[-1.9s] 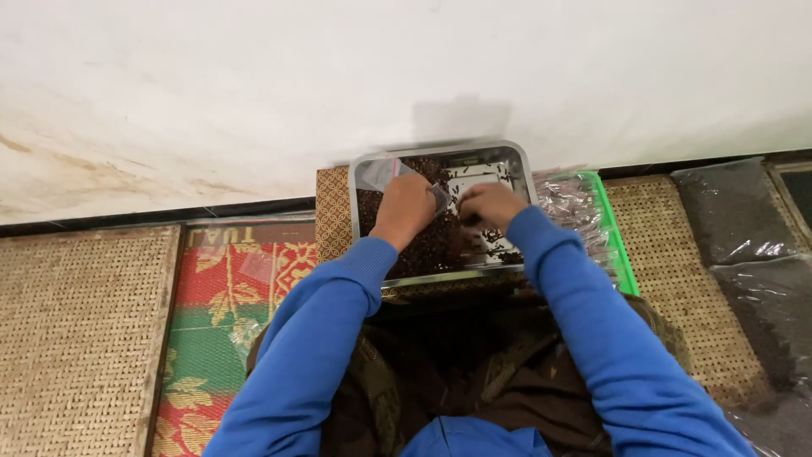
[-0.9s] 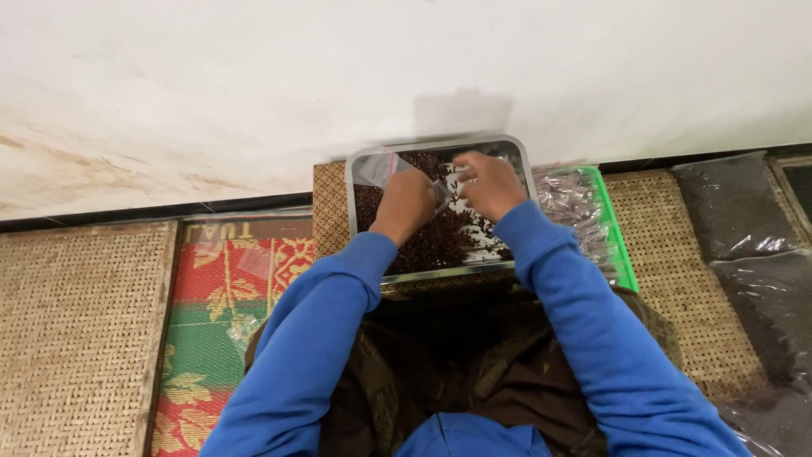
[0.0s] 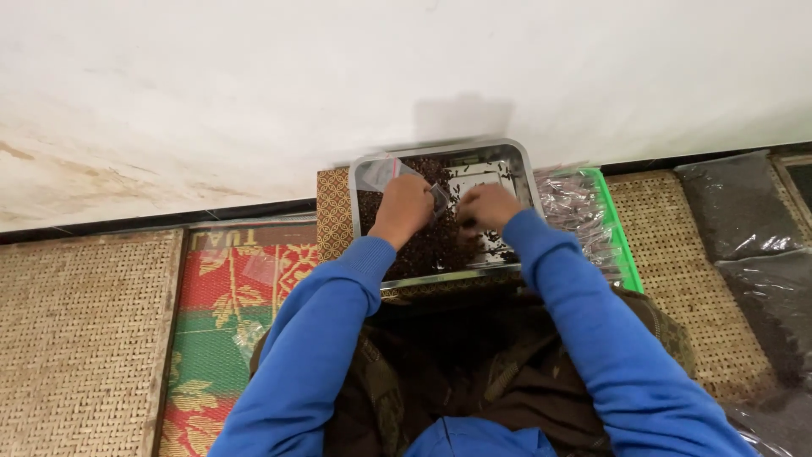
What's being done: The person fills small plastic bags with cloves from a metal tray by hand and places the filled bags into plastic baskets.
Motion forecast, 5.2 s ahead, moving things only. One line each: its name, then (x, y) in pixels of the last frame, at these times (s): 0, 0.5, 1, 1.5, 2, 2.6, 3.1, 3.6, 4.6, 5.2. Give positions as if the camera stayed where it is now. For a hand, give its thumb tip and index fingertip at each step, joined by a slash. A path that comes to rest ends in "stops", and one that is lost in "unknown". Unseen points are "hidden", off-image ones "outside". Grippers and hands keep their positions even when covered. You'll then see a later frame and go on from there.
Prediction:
small clear zip bag of cloves: (439, 199) (439, 198) (439, 208) (437, 213) (431, 208) (438, 213) (436, 212) (443, 208) (442, 193) (450, 187)
left hand: (428, 186)/(426, 201) (428, 190)/(425, 210) (425, 192)/(427, 207) (431, 198)/(434, 203) (420, 180)/(422, 192) (426, 189)/(420, 213) (423, 196)/(426, 198) (429, 186)/(433, 188) (436, 174)/(441, 175) (457, 197)/(452, 192)
right hand: (454, 215)/(453, 212) (455, 192)/(442, 179) (456, 195)/(442, 180) (453, 191)/(451, 194) (437, 259)/(439, 235) (457, 204)/(453, 192) (463, 199)/(451, 183) (454, 184)/(448, 191) (455, 176)/(451, 183) (461, 162)/(456, 166)

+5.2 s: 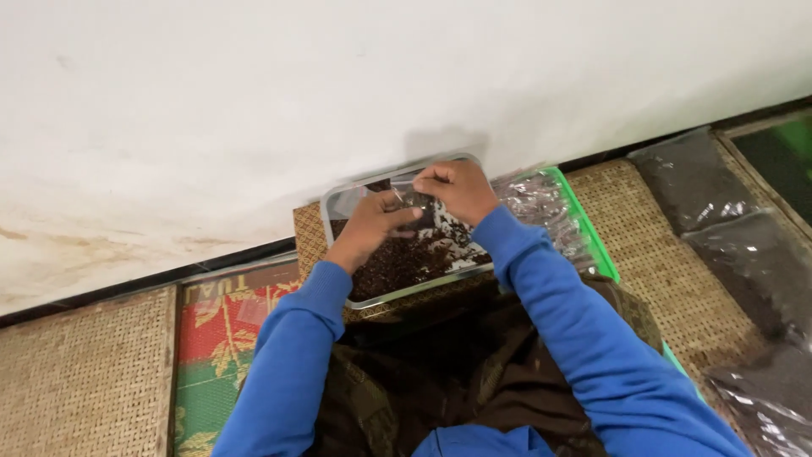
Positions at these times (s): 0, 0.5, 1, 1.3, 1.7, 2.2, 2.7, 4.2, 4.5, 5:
small clear zip bag of cloves: (414, 203) (592, 188) (566, 281) (549, 277) (578, 276) (585, 273) (589, 278) hidden hidden (595, 281)
empty clear zip bag with red strip: (344, 199) (344, 199) (344, 199) (344, 199) (344, 199) (344, 199) (344, 199) (346, 201) (347, 197) (365, 188)
left hand: (420, 212)/(417, 208) (367, 197)/(367, 195) (337, 205)/(338, 203) (350, 203)/(349, 201) (351, 206)/(351, 203) (358, 203)/(357, 201) (363, 202)/(363, 198) (371, 212)/(356, 218) (352, 203)/(348, 212) (364, 185)/(372, 191)
right hand: (420, 179)/(417, 183) (595, 179)/(601, 181) (571, 275)/(570, 274) (541, 279)/(539, 276) (588, 271)/(584, 272) (589, 275)/(594, 262) (590, 286)/(602, 286) (418, 228)/(422, 218) (430, 217)/(431, 205) (396, 190)/(402, 177)

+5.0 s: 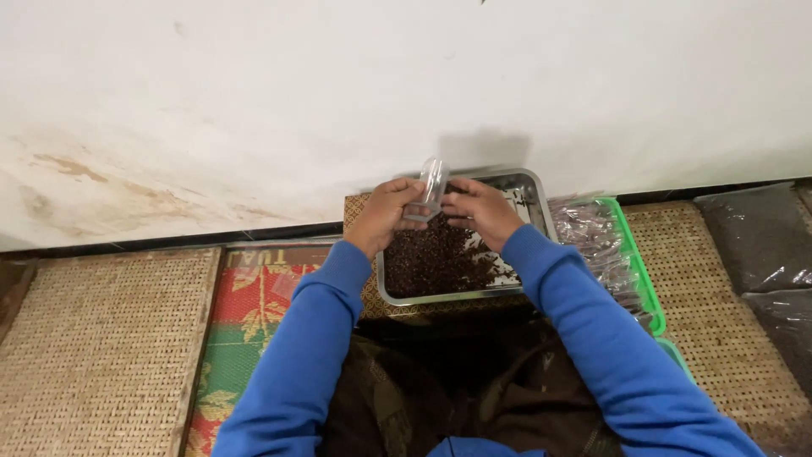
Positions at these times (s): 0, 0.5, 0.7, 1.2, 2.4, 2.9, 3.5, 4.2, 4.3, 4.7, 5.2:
small clear zip bag: (418, 201) (418, 201) (418, 201) (411, 204) (458, 202) (466, 202) (457, 197) stops
empty clear zip bag with red strip: (431, 188) (399, 183) (387, 198) (408, 231) (386, 229) stops
left hand: (421, 183)/(426, 191) (391, 190)/(392, 191) (391, 205)/(387, 212) (399, 239)/(394, 243) (443, 196)/(444, 197) (452, 201)/(449, 204) (457, 195)/(459, 199) stops
right hand: (451, 194)/(456, 182) (443, 212)/(451, 203) (431, 217)/(442, 206) (431, 212)/(442, 209) (483, 187)/(479, 182) (490, 186)/(501, 179) (468, 201)/(466, 192) (464, 205)/(461, 197) (454, 212)/(460, 199) (473, 200)/(463, 203) (468, 202)/(463, 202)

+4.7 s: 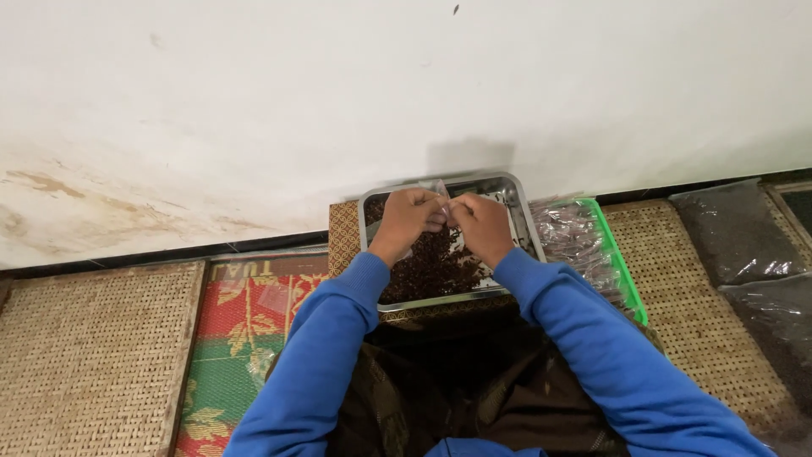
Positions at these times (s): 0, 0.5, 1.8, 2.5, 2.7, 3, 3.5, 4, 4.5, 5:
small clear zip bag: (444, 202) (442, 203) (445, 209) (442, 208) (436, 205) (433, 210) (427, 208) (434, 210) (439, 217) (435, 217)
left hand: (441, 201)/(442, 202) (440, 202)/(442, 205) (436, 203)/(434, 199) (428, 204)/(434, 199) (420, 199)/(426, 195) (419, 199)/(418, 201) (416, 191)/(418, 211) (419, 201)/(418, 223) (423, 208)/(420, 225) (424, 207)/(422, 228)
right hand: (459, 201)/(449, 205) (454, 204)/(449, 204) (457, 206)/(455, 208) (453, 198)/(450, 199) (446, 194)/(444, 194) (445, 220)/(454, 200) (439, 288)/(443, 243) (457, 232)/(456, 226) (444, 208)/(439, 204) (456, 208)/(446, 187)

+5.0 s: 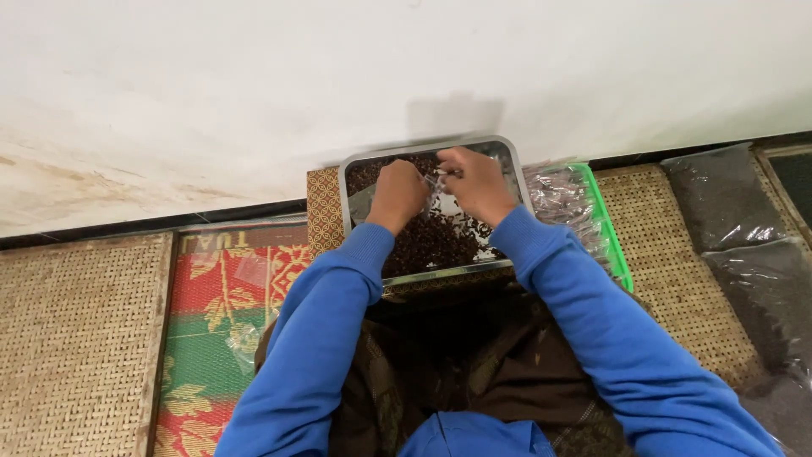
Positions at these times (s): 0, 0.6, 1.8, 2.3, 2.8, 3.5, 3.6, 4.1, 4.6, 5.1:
small clear zip bag: (430, 188) (416, 191) (426, 196) (425, 207) (427, 208) (442, 189) (443, 179) (444, 179) (444, 178) (437, 170)
left hand: (418, 178)/(416, 200) (408, 175)/(408, 179) (423, 189)/(418, 204) (415, 186)/(418, 188) (419, 195)/(425, 193) (443, 175)/(438, 167) (461, 198)/(446, 160) (438, 164)/(445, 179) (439, 156)/(443, 164) (431, 149)/(432, 153)
right hand: (453, 179)/(441, 156) (430, 253)/(427, 222) (447, 187)/(431, 170) (453, 186)/(440, 173) (444, 187)/(432, 184) (453, 171)/(445, 166) (463, 162)/(457, 155) (463, 145)/(462, 152) (462, 151)/(459, 156) (446, 148)/(445, 150)

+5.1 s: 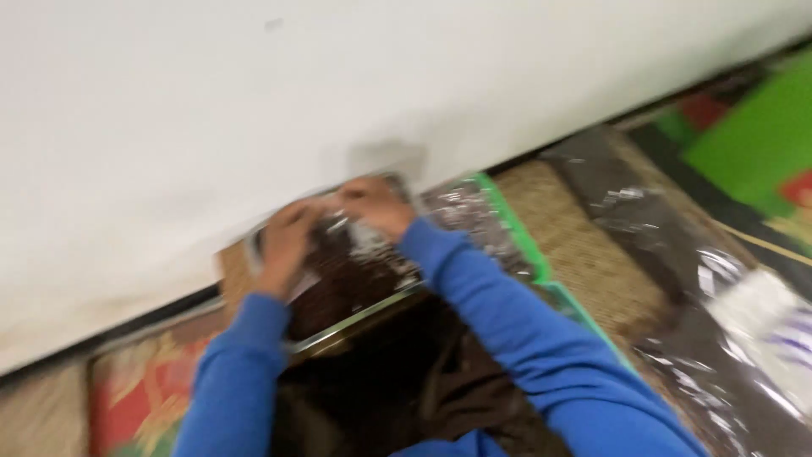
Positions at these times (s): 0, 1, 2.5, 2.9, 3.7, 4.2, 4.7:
small clear zip bag: (332, 222) (323, 235) (342, 223) (427, 159) (508, 290) (494, 285) (474, 287)
left hand: (318, 206)/(322, 209) (300, 213)/(307, 216) (348, 230)/(344, 227) (285, 266)/(291, 259) (163, 354)/(172, 347) (186, 339)/(191, 328) (190, 337)/(194, 327)
right hand: (335, 200)/(337, 201) (331, 234)/(338, 229) (347, 201)/(353, 207) (441, 138)/(443, 136) (521, 285)/(517, 284) (499, 280)/(494, 285) (471, 292)/(482, 290)

